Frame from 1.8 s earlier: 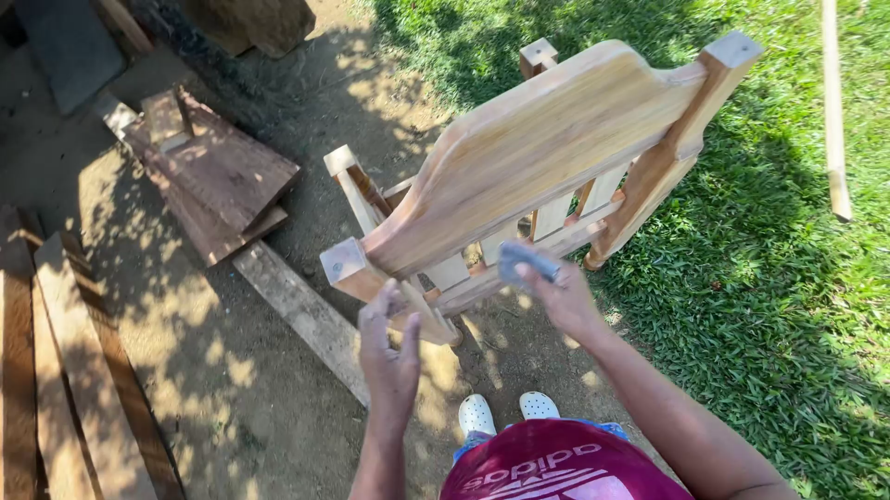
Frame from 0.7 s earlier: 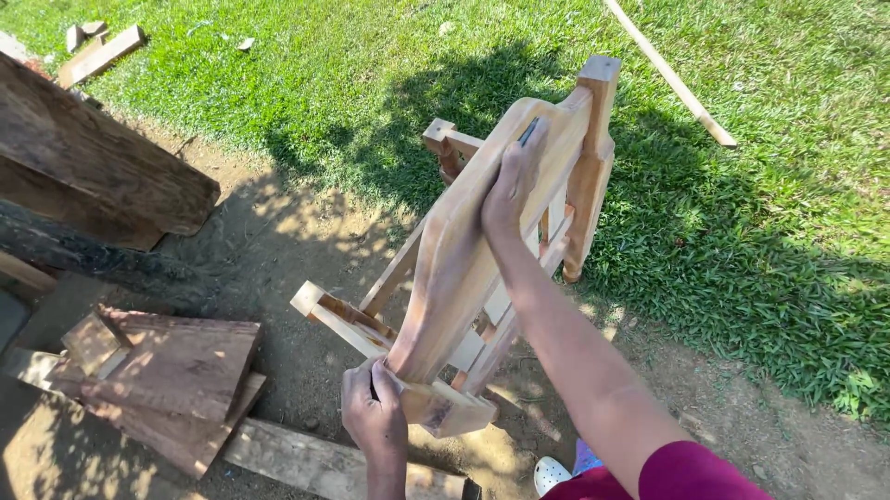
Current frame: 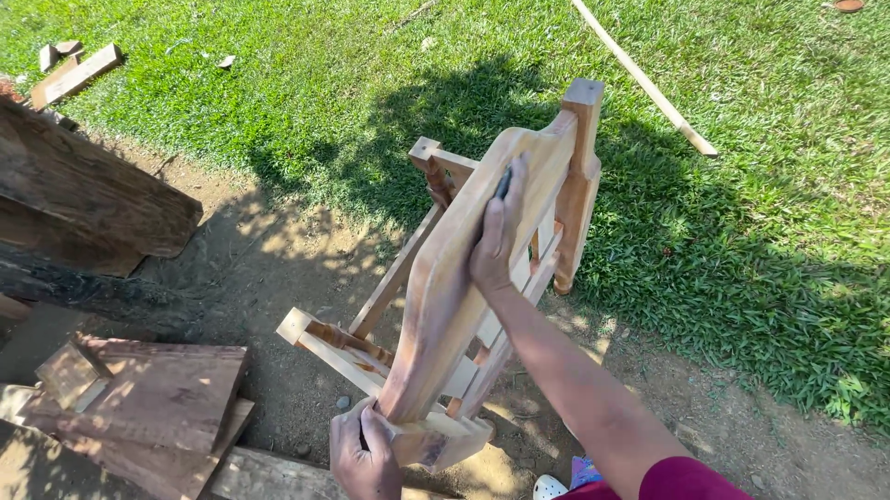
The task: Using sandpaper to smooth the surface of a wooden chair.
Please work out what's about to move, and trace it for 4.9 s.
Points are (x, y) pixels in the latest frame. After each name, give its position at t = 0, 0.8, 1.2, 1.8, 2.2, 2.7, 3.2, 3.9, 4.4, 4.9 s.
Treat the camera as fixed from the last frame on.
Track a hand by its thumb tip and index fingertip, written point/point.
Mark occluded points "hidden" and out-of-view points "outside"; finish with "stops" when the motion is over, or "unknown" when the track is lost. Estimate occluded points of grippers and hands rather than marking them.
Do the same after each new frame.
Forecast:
folded gray sandpaper: (503, 183) (504, 216) (555, 178) (571, 159) (513, 240) (575, 154) (551, 189) (575, 159) (566, 157) (553, 170)
left hand: (365, 412)/(369, 397) (351, 431)/(354, 418) (340, 471)/(339, 461) (338, 487)/(339, 479) (346, 452)/(339, 446) (349, 461)/(347, 450) (361, 449)/(349, 448) (345, 456)/(340, 449) (336, 456)/(347, 449) (339, 451)/(342, 444)
right hand: (499, 203)/(516, 162) (498, 232)/(521, 187) (549, 189)/(558, 167) (572, 164)/(580, 154) (508, 260)/(533, 227) (571, 162)/(583, 146) (543, 203)/(559, 181) (567, 169)/(579, 154) (560, 173)/(574, 155) (550, 188)/(565, 166)

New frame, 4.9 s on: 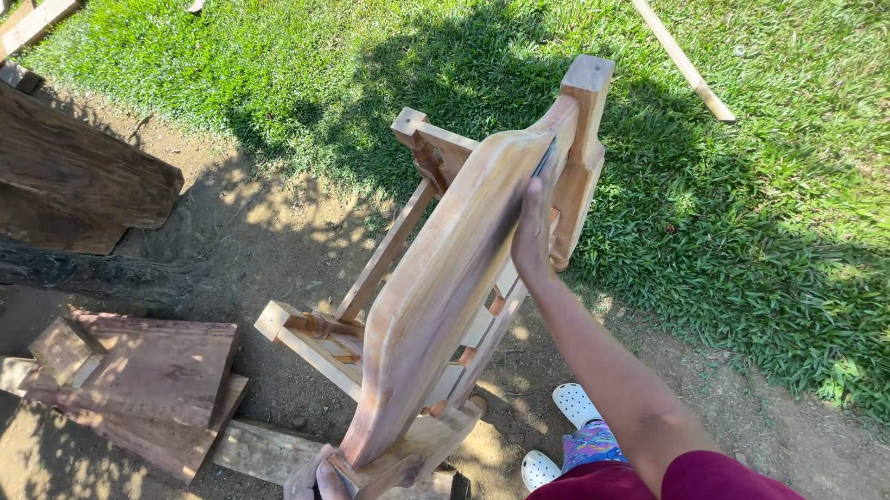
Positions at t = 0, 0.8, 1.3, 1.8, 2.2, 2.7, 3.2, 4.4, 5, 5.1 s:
folded gray sandpaper: (544, 160) (478, 292) (524, 216) (535, 203) (469, 290) (592, 96) (583, 135) (552, 200) (516, 246) (496, 275)
left hand: (320, 463)/(325, 453) (336, 454)/(340, 436) (343, 455)/(346, 438) (349, 458)/(349, 441) (346, 453)/(348, 436) stops
right hand: (539, 184)/(558, 153) (468, 338)/(491, 274) (516, 244)/(538, 204) (520, 235)/(540, 192) (442, 355)/(471, 279) (584, 120)/(558, 113) (593, 134)/(592, 116) (540, 225)/(551, 200) (507, 278)/(529, 231) (484, 316)/(508, 260)

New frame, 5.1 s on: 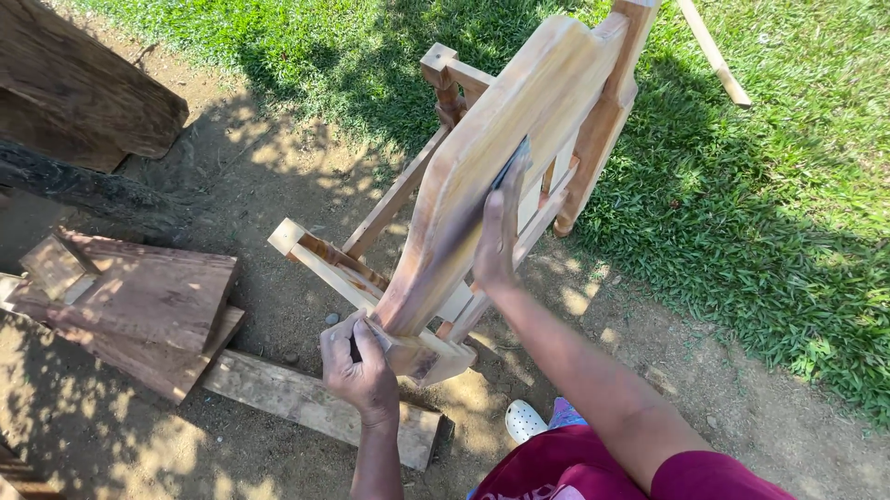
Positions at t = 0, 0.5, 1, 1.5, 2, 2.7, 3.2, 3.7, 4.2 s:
folded gray sandpaper: (510, 164) (501, 168) (491, 160) (563, 55) (591, 55) (507, 136) (520, 141) (514, 140) (517, 130)
left hand: (358, 325)/(360, 313) (356, 326)/(359, 313) (354, 326)/(355, 313) (332, 317)/(332, 304) (322, 341)/(327, 328) (520, 245)/(513, 214) (605, 166)/(542, 149) (573, 115)/(519, 138) (568, 93)/(515, 123)
right hand: (498, 197)/(521, 156) (491, 203)/(514, 153) (464, 217)/(490, 155) (547, 97)/(571, 40) (570, 103)/(597, 48) (519, 198)/(505, 150) (568, 154)/(546, 150) (579, 14)/outside (518, 44)/(502, 54)

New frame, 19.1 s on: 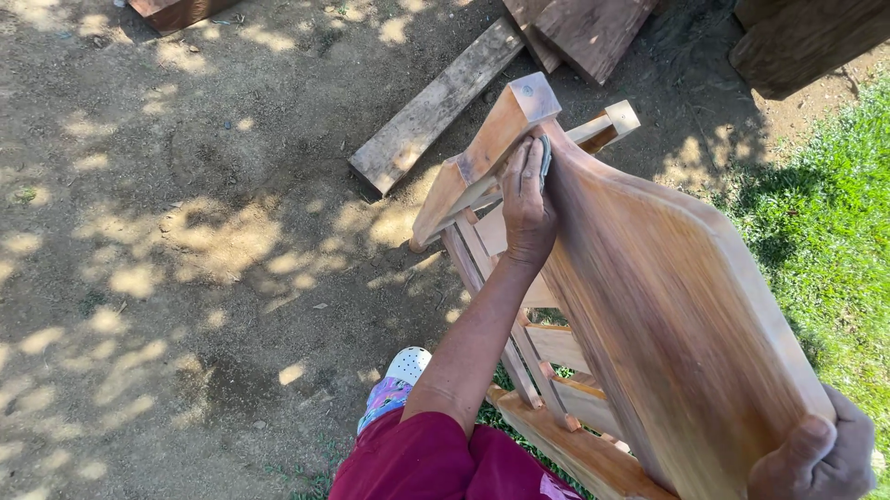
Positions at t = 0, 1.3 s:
folded gray sandpaper: (542, 157) (682, 256)
left hand: (542, 171)/(538, 138) (740, 343)/(675, 245)
right hand: (816, 423)/(816, 403) (732, 486)/(744, 450)

